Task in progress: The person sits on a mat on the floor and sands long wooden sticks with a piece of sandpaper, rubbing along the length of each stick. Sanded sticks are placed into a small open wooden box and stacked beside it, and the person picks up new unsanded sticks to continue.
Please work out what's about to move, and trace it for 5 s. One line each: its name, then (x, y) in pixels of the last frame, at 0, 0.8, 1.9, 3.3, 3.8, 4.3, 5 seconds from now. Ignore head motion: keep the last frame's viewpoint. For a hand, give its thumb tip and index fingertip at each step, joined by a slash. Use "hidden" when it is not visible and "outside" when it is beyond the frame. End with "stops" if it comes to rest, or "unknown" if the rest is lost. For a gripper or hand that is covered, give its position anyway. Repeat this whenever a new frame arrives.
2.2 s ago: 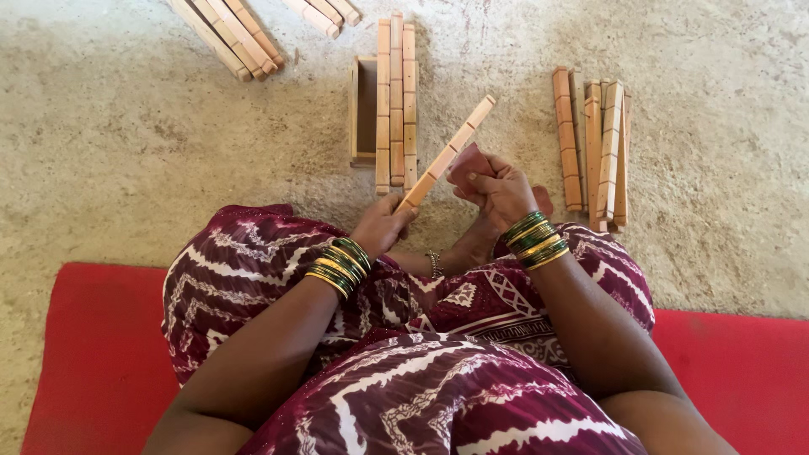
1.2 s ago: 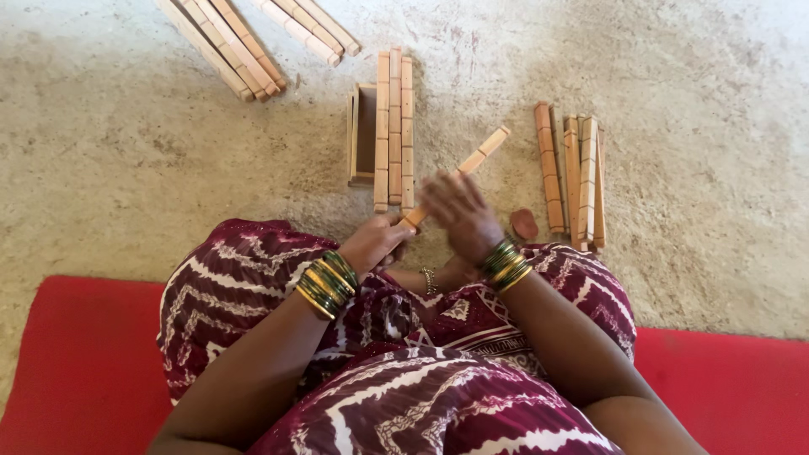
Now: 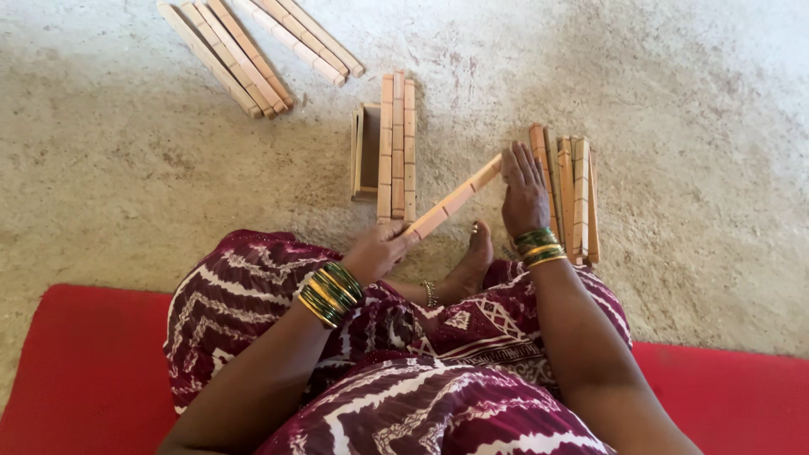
grooved wooden stick: (455, 200) (461, 205) (458, 195) (449, 209) (451, 212) (466, 220) (444, 218)
piece of sandpaper: (509, 163) (531, 163) hidden hidden (506, 174) (528, 195) (495, 178)
left hand: (413, 238)/(415, 244) (409, 251)/(406, 221) (368, 185)/(419, 223) (375, 196)/(412, 215) (383, 199)/(425, 225) (414, 262)/(413, 251) (401, 222)/(425, 233)
right hand: (517, 170)/(507, 144) (540, 172)/(533, 147) (401, 270)/(375, 251) (431, 247)/(402, 235) (512, 176)/(497, 161) (537, 187)/(522, 175) (502, 178)/(488, 170)

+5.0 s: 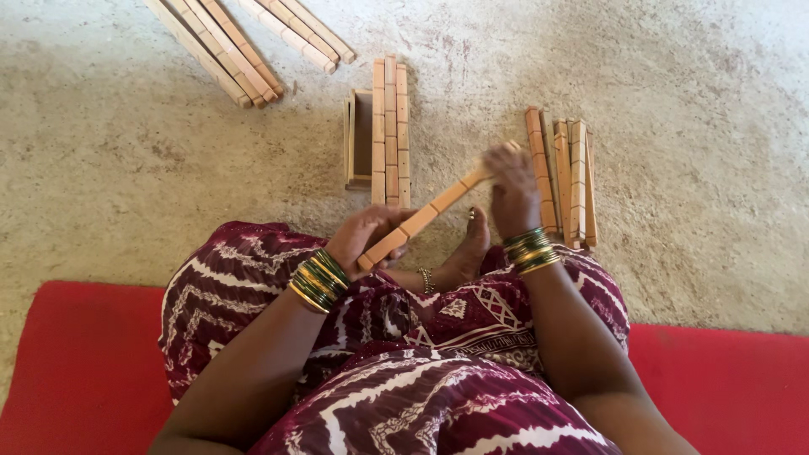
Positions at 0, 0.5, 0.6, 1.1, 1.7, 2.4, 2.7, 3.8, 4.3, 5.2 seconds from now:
grooved wooden stick: (440, 205) (427, 207) (442, 205) (453, 215) (442, 190) (462, 214) (473, 217) (370, 180) (331, 185) (565, 111)
piece of sandpaper: (490, 163) (429, 192) (487, 163) (529, 148) (417, 202) (539, 167) (536, 184) hidden (415, 221) hidden
left hand: (396, 209)/(422, 220) (368, 179)/(409, 207) (397, 205)/(425, 219) (421, 254)/(431, 250) (400, 249)/(415, 220) (411, 250)/(429, 248) (421, 265)/(428, 230) (426, 219)/(417, 188) (349, 176)/(372, 187) (363, 204)/(369, 203)
right hand: (498, 162)/(483, 155) (452, 208)/(424, 192) (495, 169)/(480, 157) (538, 160)/(533, 142) (443, 217)/(411, 202) (557, 154)/(534, 154) (552, 159)/(530, 174) (432, 212)/(427, 208) (431, 234)/(430, 222) (540, 173)/(559, 166)

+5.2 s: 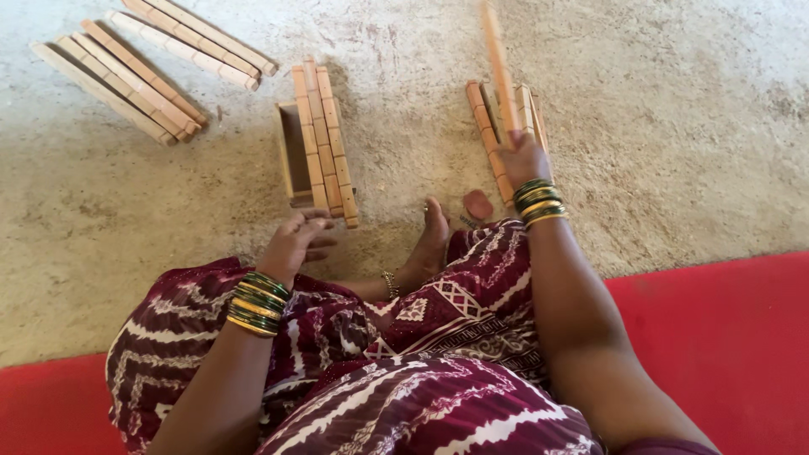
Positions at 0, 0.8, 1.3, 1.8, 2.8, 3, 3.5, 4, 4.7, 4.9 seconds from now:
grooved wooden stick: (503, 82) (523, 128) (528, 137) stops
grooved wooden stick: (336, 144) (336, 144) (336, 144) (351, 142) (270, 165) (276, 177) (299, 181) (302, 189) (314, 199) (292, 199)
piece of sandpaper: hidden hidden hidden hidden (439, 168) (438, 173) (412, 187) (384, 210) (385, 218) (385, 220)
left hand: (319, 220)/(327, 217) (333, 229)/(333, 222) (345, 221)/(327, 202) (337, 194)/(316, 176) (278, 151)/(284, 145) (287, 168)/(294, 163) (326, 173)/(330, 176) (366, 204)/(346, 191) (316, 182)/(332, 189) (277, 179)/(307, 194)
right hand: (496, 148)/(513, 137) (520, 156)/(528, 163) (367, 204)/(365, 208) (381, 229)/(386, 232) (448, 163)/(432, 155) (448, 156)/(434, 152) (416, 189)/(416, 181) (389, 212)/(389, 189) (377, 226)/(369, 189) (399, 204)/(383, 178)

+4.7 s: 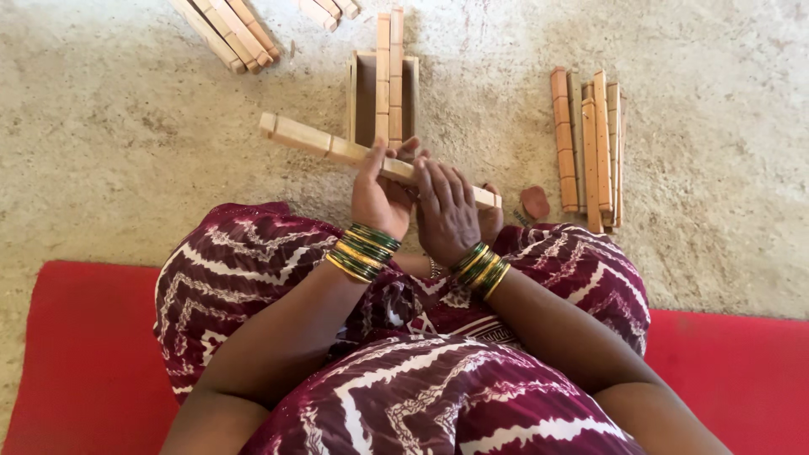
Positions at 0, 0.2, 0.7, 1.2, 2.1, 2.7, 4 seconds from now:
grooved wooden stick: (379, 162) (360, 157) (331, 135) (328, 147) (338, 141) (338, 139) (388, 146)
piece of sandpaper: (433, 194) (432, 196) (431, 201) (429, 213) hidden hidden hidden
left hand: (377, 142)/(390, 154) (339, 132)/(366, 153) (330, 111)/(347, 145) (329, 112)/(342, 150) (345, 110)/(355, 152) (325, 104)/(353, 154) (365, 116)/(405, 136)
right hand: (423, 200)/(427, 161) (449, 183)/(441, 153) (422, 202)/(434, 185) (420, 214)/(433, 199) (420, 223)/(431, 208) (426, 235)/(430, 233) (451, 193)/(447, 170)

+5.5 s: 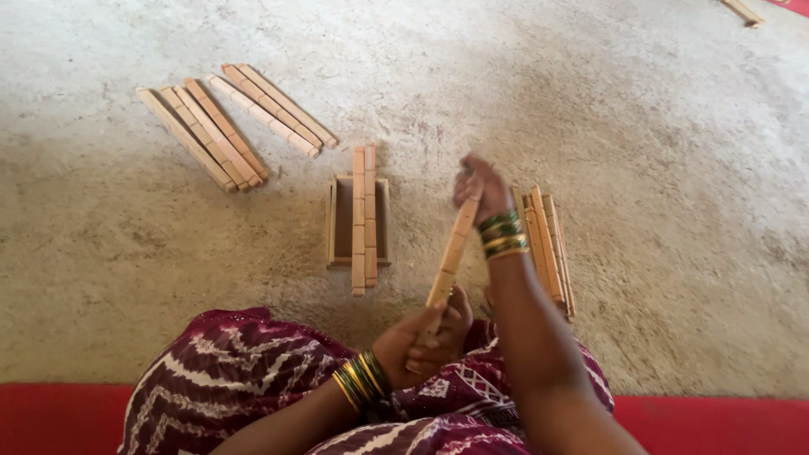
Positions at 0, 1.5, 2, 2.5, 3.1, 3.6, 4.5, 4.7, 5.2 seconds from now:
grooved wooden stick: (451, 259) (446, 231) (459, 240) (433, 234) (323, 261) (407, 200) (522, 222) (519, 226) (525, 232)
piece of sandpaper: hidden hidden hidden hidden (414, 314) (444, 256) hidden hidden hidden
left hand: (441, 302)/(451, 320) (428, 308)/(426, 322) (425, 298)/(433, 329) (388, 259)/(404, 271) (271, 215)/(279, 244) (330, 232)/(327, 228) (347, 262)/(330, 245) (352, 264)/(335, 249) (369, 262)/(362, 256)
right hand: (469, 150)/(465, 161) (434, 192)/(437, 206) (484, 161)/(486, 179) (403, 236)/(410, 253) (407, 339)/(410, 335) (437, 266)/(440, 270) (519, 260)/(536, 260) (522, 266)/(530, 271) (479, 256)/(486, 249)

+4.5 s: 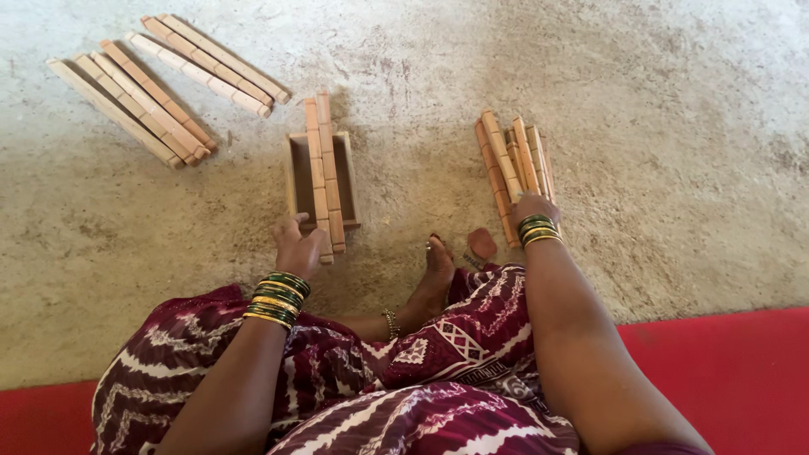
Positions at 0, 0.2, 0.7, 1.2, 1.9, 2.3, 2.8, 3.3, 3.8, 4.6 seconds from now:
grooved wooden stick: (319, 179) (319, 179) (315, 189) (392, 183) (425, 213) (445, 209) (439, 211) (442, 213) (421, 219) (292, 219)
left hand: (323, 228)/(304, 212) (329, 230)/(311, 215) (346, 225)/(340, 219) (389, 244)/(367, 231) (404, 279)/(397, 264) (405, 273)/(413, 277) (405, 285)/(397, 270) (411, 274)/(402, 269) (404, 269)/(412, 296) (162, 188)/(211, 211)
right hand: (508, 202)/(525, 199) (511, 207)/(520, 211) (464, 204)/(471, 195) (408, 182)/(384, 194) (429, 169)/(436, 169) (466, 138)/(470, 137) (456, 153)/(465, 146) (469, 141)/(474, 140) (425, 154)/(424, 172) (369, 228)/(378, 222)

